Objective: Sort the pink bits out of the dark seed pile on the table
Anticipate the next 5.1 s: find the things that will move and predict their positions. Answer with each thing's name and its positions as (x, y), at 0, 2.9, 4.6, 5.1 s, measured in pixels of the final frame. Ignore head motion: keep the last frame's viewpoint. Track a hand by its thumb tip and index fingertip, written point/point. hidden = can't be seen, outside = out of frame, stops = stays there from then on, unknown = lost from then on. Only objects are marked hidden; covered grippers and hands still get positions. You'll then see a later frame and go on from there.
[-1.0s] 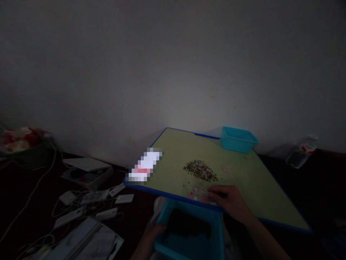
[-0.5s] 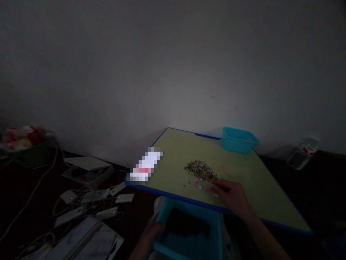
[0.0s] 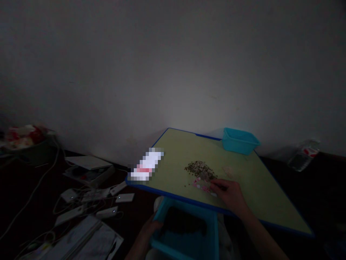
clear plastic scraper with pink pattern: (204, 186) (197, 169) (190, 172) (190, 173)
left hand: (163, 224)/(168, 213) (159, 221)/(159, 215) (159, 221)/(163, 207) unknown
right hand: (213, 185)/(208, 184) (202, 168)/(197, 168) (196, 172)/(192, 170) (195, 173)/(191, 172)

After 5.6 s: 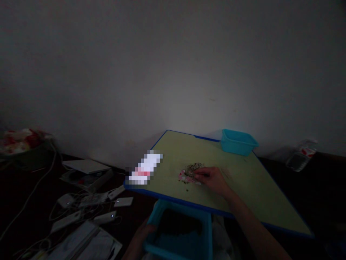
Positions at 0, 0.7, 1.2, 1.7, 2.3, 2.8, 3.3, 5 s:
clear plastic scraper with pink pattern: (190, 177) (203, 188) (203, 189) (203, 187) (203, 186) (202, 185) (199, 181) (190, 195)
right hand: (196, 176)/(192, 175) (210, 187)/(205, 186) (211, 189)/(205, 188) (213, 188)/(207, 186) (212, 187)/(206, 186) (211, 186)/(205, 184) (206, 181)/(201, 179) (202, 193)/(196, 194)

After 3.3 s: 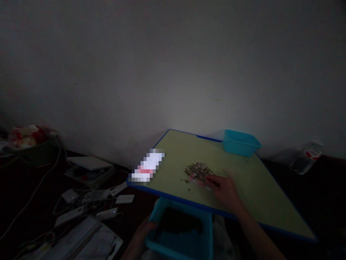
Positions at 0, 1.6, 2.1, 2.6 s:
clear plastic scraper with pink pattern: (201, 181) (192, 195) (187, 193) (196, 189)
right hand: (208, 181)/(203, 179) (204, 193)/(198, 194) (197, 192)/(190, 195) (205, 189)/(200, 187)

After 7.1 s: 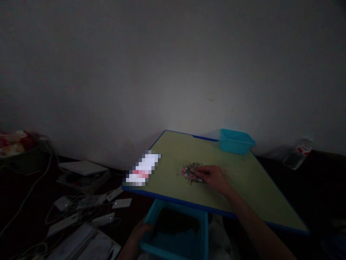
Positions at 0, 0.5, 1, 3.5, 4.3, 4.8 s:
clear plastic scraper with pink pattern: (191, 173) (192, 175) (192, 175) (192, 182) stops
right hand: (197, 174)/(194, 174) (197, 176)/(193, 175) (197, 176)/(194, 176) (198, 181)/(194, 181) stops

